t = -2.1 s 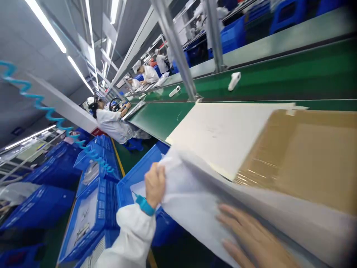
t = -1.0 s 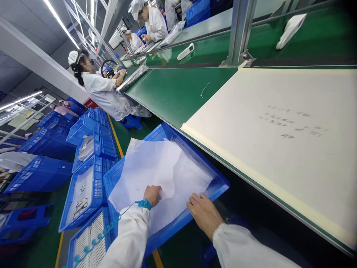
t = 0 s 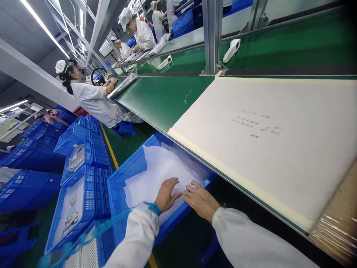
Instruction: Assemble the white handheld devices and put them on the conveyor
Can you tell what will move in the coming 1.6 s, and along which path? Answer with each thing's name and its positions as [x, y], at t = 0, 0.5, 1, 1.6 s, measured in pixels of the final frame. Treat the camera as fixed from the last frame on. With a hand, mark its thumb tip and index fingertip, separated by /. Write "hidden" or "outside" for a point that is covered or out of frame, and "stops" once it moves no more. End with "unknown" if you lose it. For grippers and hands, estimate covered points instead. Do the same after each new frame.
blue plastic crate: [156, 190] [148, 183] [153, 187] [155, 190]
left hand: [181, 194]/[182, 185] [158, 198]/[158, 193] [157, 209]/[157, 200] [158, 212]/[159, 202]
right hand: [188, 198]/[186, 201] [198, 239]/[184, 229] [239, 257]/[220, 246] [235, 256]/[225, 249]

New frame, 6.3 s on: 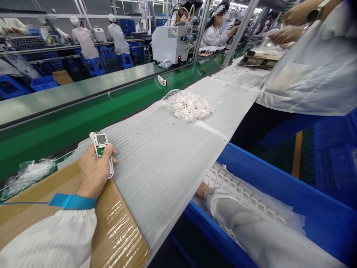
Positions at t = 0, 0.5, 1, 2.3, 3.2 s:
bunch of white plastic covers: hidden hidden hidden [201, 203] [213, 216]

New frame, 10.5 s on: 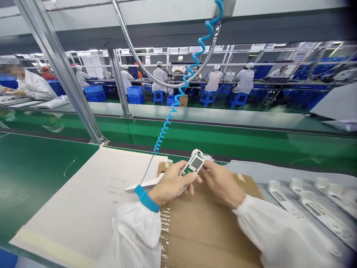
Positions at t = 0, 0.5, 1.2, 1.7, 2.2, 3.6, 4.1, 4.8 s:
white handheld device with green circuit board: [191, 165] [221, 176] [187, 158] [190, 160] [204, 163] [225, 163] [228, 167] [222, 164]
white plastic device cover: [283, 199] [283, 199] [283, 199] [283, 199] [273, 184] [225, 165] [229, 168] [222, 166]
left hand: [200, 173]/[197, 173] [217, 182]/[216, 185] [189, 164]/[190, 168] [193, 161]/[192, 166] [214, 166]/[206, 170] [214, 171]/[212, 162] [222, 178]/[216, 163] [221, 172]/[217, 161]
right hand: [205, 165]/[199, 167] [224, 171]/[222, 175] [206, 165]/[205, 170] [248, 167]/[242, 166] [268, 160]/[268, 165] [221, 163]/[216, 159] [230, 157]/[213, 161] [217, 164]/[211, 163]

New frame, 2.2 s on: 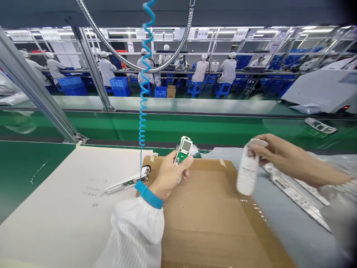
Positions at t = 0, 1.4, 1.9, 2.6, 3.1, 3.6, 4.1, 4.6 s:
white handheld device with green circuit board: [182, 154] [206, 151] [210, 155] [202, 153] [211, 153] [186, 144] [136, 123] [102, 123]
white handheld device with green circuit board: [128, 182] [128, 182] [128, 182] [128, 182] [128, 182] [128, 182] [128, 182] [152, 162]
white plastic device cover: [249, 167] [207, 153] [211, 156] [203, 155] [213, 152] [186, 144] [136, 123] [102, 123]
left hand: [195, 156]/[189, 161] [197, 161]/[195, 151] [204, 167]/[199, 152] [202, 162]/[199, 150] [189, 157]/[188, 163] [174, 143]/[173, 146] [139, 134]/[138, 133] [153, 168]/[156, 167]
right hand: [245, 145]/[246, 149] [203, 152]/[199, 148] [211, 145]/[196, 151] [199, 154]/[193, 153] [218, 143]/[205, 147] [210, 147]/[199, 145] [202, 151]/[194, 149] [195, 157]/[192, 155]

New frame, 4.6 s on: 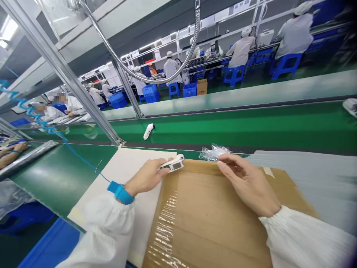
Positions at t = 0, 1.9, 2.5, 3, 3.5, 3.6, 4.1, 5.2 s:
white handheld device with green circuit board: [172, 165] [204, 162] [196, 158] [215, 159] [248, 178] [245, 177] [209, 166] [170, 132]
white plastic device cover: hidden [292, 180] [212, 159] [217, 161] [248, 182] [245, 180] [209, 169] [171, 132]
left hand: [172, 170]/[176, 170] [226, 170]/[218, 166] [211, 161]/[205, 165] [210, 163]/[209, 155] [244, 190]/[229, 180] [241, 187]/[227, 181] [228, 171]/[229, 159] [176, 138]/[176, 138]
right hand: [218, 163]/[217, 160] [281, 160]/[281, 151] [223, 161]/[218, 147] [223, 159]/[219, 149] [256, 147]/[242, 163] [253, 147]/[241, 164] [226, 158]/[212, 158] [228, 157]/[221, 153]

